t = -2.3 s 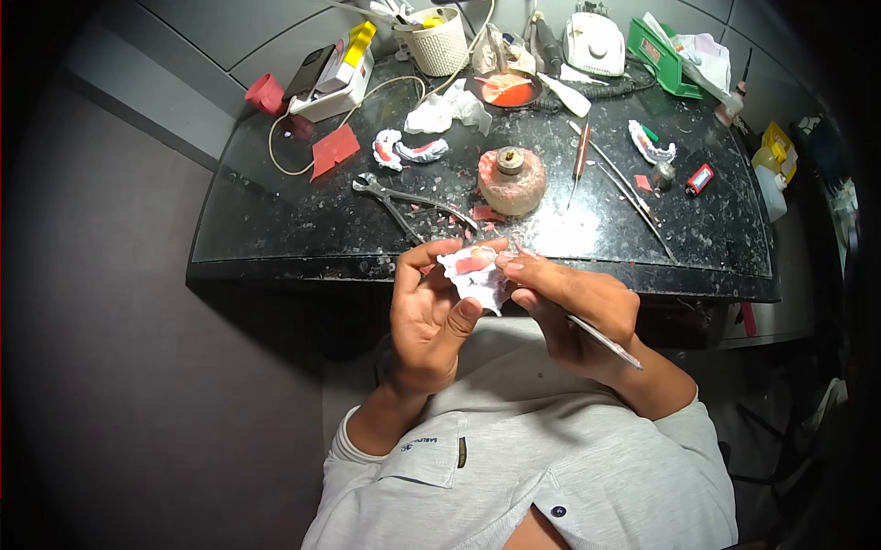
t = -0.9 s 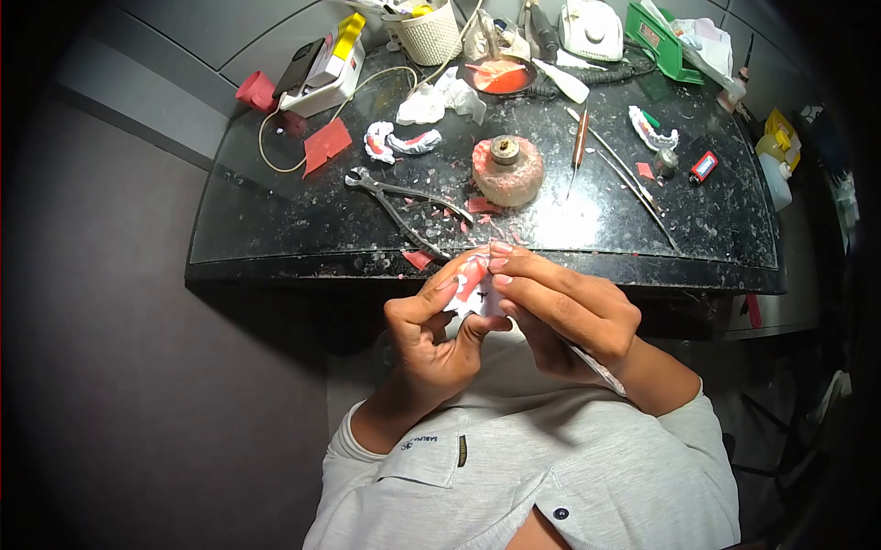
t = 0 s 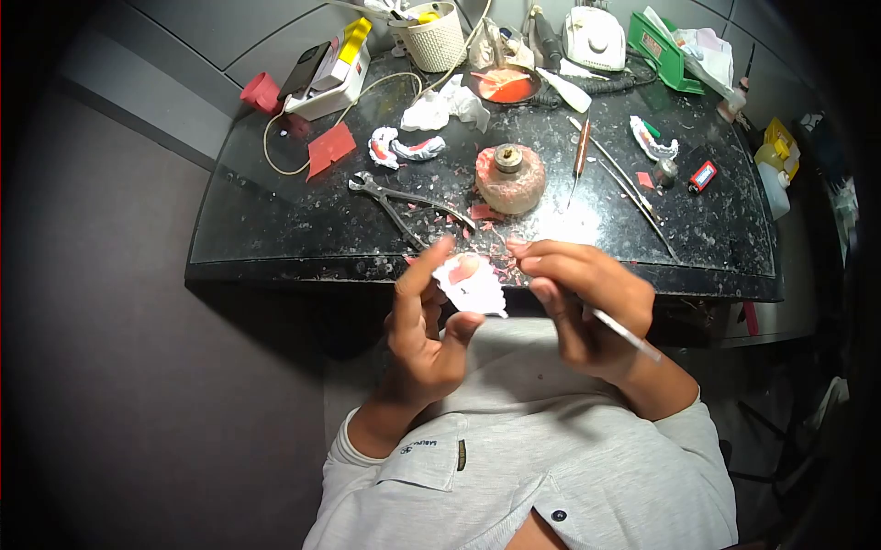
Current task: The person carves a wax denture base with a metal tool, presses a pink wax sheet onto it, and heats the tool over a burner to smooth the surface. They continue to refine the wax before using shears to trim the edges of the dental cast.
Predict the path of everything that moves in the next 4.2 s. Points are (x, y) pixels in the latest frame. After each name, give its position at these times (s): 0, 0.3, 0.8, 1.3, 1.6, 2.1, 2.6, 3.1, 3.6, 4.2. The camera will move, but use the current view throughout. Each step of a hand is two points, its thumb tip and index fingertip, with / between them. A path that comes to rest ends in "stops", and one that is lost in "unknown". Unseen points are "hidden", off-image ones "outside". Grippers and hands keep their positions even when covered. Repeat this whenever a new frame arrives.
white dental cast with pink wax and teeth: (471, 285) (451, 295) (449, 301) (448, 300) (448, 299) (448, 298) (449, 299) (484, 300) (475, 308) (475, 308)
metal wax carving tool: (597, 313) (579, 293) (571, 296) (569, 297) (568, 294) (566, 294) (577, 280) (618, 319) (587, 359) (583, 363)
left hand: (481, 309)/(428, 234) (411, 292)/(423, 220) (408, 291)/(438, 227) unknown
right hand: (532, 275)/(532, 258) (520, 294)/(513, 281) (512, 299)/(504, 284) (511, 298)/(502, 287) (510, 299)/(500, 286) (513, 295)/(500, 283) (524, 286)/(509, 275) (547, 293)/(554, 264) (518, 319)/(508, 290) (520, 317)/(504, 291)

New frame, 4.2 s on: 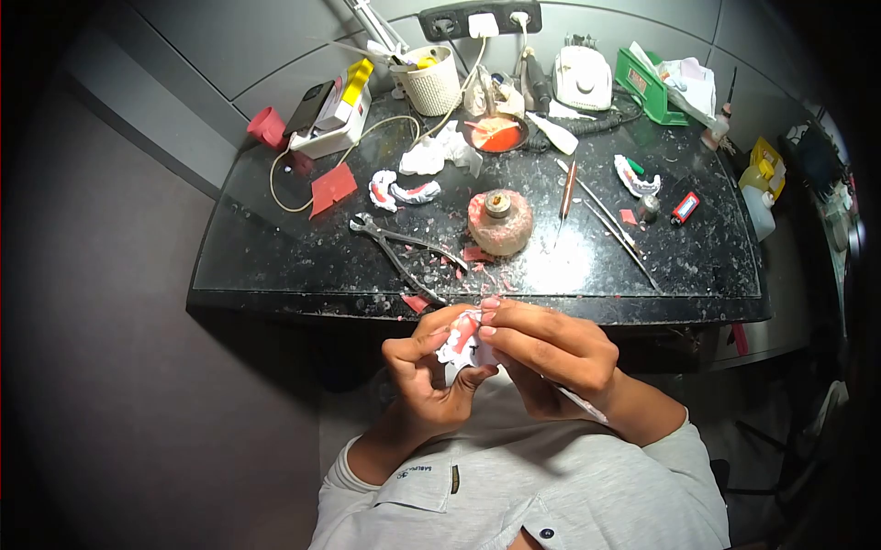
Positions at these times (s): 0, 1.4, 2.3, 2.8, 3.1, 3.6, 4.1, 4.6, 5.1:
white dental cast with pink wax and teeth: (465, 342) (474, 346) (465, 344) (464, 342) (466, 339) (458, 315) (469, 269) stops
metal wax carving tool: (563, 390) (574, 341) (559, 385) (561, 383) (562, 381) (567, 304) (568, 273) (559, 273) (561, 273)
left hand: (497, 376)/(441, 334) (485, 386)/(440, 328) (491, 366)/(445, 331) (491, 380)/(438, 325) (489, 372)/(440, 326) (444, 328)/(442, 266) (439, 258)/(479, 228) (433, 253)/(475, 230) (443, 253)/(478, 230)
right hand: (506, 351)/(490, 328) (521, 323)/(505, 288) (500, 345)/(492, 331) (502, 343)/(494, 329) (504, 341)/(498, 330) (521, 290)/(519, 273) (531, 268)/(516, 258) (522, 271)/(508, 263) (523, 268)/(507, 262)

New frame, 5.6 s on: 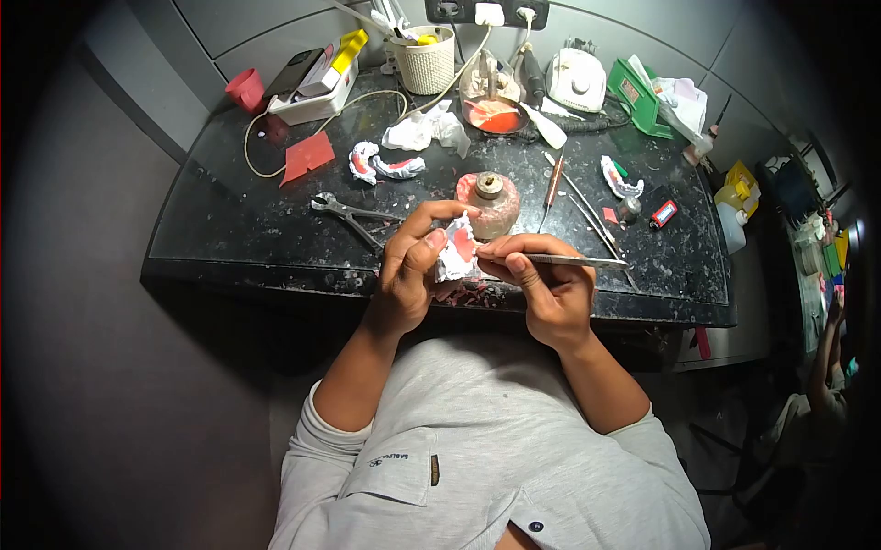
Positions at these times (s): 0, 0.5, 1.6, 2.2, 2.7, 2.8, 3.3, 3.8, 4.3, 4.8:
metal wax carving tool: (552, 258) (552, 255) (554, 253) (553, 290) (541, 307) (542, 305) (540, 327) (539, 327) (541, 325) (558, 261)
left hand: (436, 228)/(471, 207) (432, 226)/(469, 208) (423, 224)/(463, 203) (417, 220)/(449, 195) (442, 241)/(454, 205) (455, 240)/(446, 199) (474, 269)/(447, 225) (474, 272)/(445, 229) (476, 267)/(446, 222) (440, 226)/(466, 196)
right hand: (512, 251)/(496, 243) (512, 249)/(497, 243) (517, 250)/(504, 240) (514, 243)/(515, 224) (493, 263)/(494, 243) (493, 263)/(496, 242) (479, 288)/(491, 250) (481, 284)/(491, 250) (486, 279)/(493, 249) (512, 245)/(509, 226)

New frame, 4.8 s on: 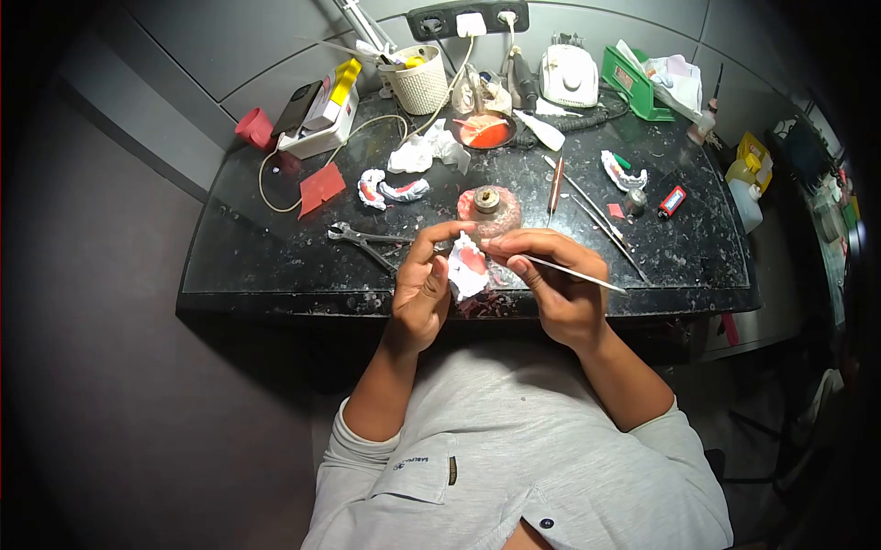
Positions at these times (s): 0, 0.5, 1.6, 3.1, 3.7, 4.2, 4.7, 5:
white dental cast with pink wax and teeth: (467, 267) (465, 268) (464, 268) (439, 263) (456, 260) (466, 259) stops
metal wax carving tool: (555, 267) (552, 265) (553, 267) (561, 307) (557, 309) (537, 337) stops
left hand: (436, 248)/(463, 214) (436, 249)/(466, 219) (435, 246)/(463, 217) (398, 226)/(465, 226) (425, 234)/(471, 223) (472, 275)/(459, 239) stops
right hand: (508, 257)/(503, 239) (509, 260)/(494, 248) (505, 265)/(493, 253) (511, 283)/(496, 257) (531, 251)/(515, 216) (493, 284)/(486, 264) (485, 292)/(478, 266) (486, 290)/(477, 265)

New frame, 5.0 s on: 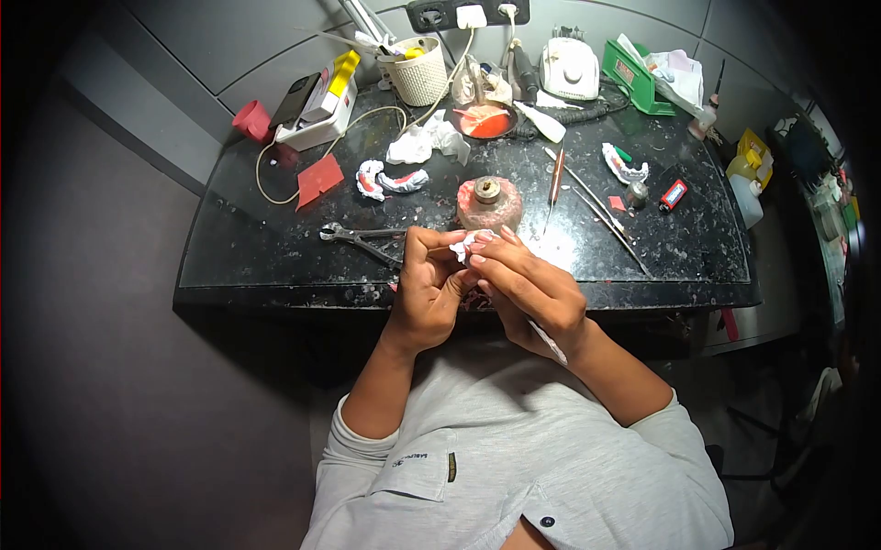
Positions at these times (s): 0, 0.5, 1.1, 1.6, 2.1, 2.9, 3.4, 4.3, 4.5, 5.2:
white dental cast with pink wax and teeth: (467, 249) (465, 250) (466, 249) (467, 249) (476, 257) (461, 262) (460, 263) (456, 261) stops
metal wax carving tool: (537, 327) (536, 326) (536, 324) (537, 324) (548, 305) (548, 255) stops
left hand: (473, 267)/(459, 236) (474, 267)/(455, 232) (472, 268)/(455, 231) (473, 269)/(455, 232) (475, 263)/(458, 228) (443, 244)/(471, 224) (440, 241)/(472, 224) (435, 234)/(473, 222) stops
right hand: (487, 282)/(478, 256) (490, 277)/(479, 255) (493, 278)/(482, 254) (497, 276)/(485, 255) (500, 263)/(492, 242) (509, 247)/(489, 242) (507, 252)/(489, 246) stops

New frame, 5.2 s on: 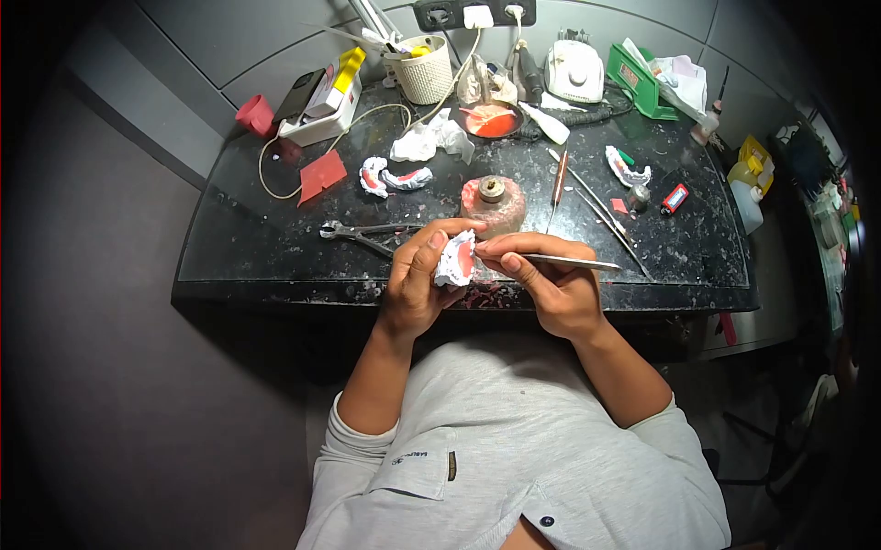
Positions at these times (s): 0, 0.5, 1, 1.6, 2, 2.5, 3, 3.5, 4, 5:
white dental cast with pink wax and teeth: (456, 258) (455, 259) (451, 259) (449, 260) (449, 260) (428, 254) (448, 248) (470, 258) (471, 254) (477, 257)
metal wax carving tool: (546, 258) (546, 257) (545, 260) (548, 260) (548, 259) (573, 240) (577, 245) (558, 275) (564, 281) (548, 311)
left hand: (435, 228)/(477, 226) (432, 227)/(478, 228) (426, 223)/(478, 231) (425, 219)/(480, 230) (426, 220)/(479, 229) (407, 218)/(465, 221) (415, 226)/(459, 199) (442, 237)/(462, 210) (449, 243)/(469, 213) (472, 269)/(459, 228)
right hand: (505, 254)/(489, 245) (504, 253)/(490, 246) (503, 258)/(489, 249) (503, 258)/(488, 251) (503, 259)/(490, 252) (530, 237)/(514, 232) (533, 243)/(522, 241) (515, 256)/(504, 227) (521, 257)/(519, 226) (503, 277)/(502, 254)

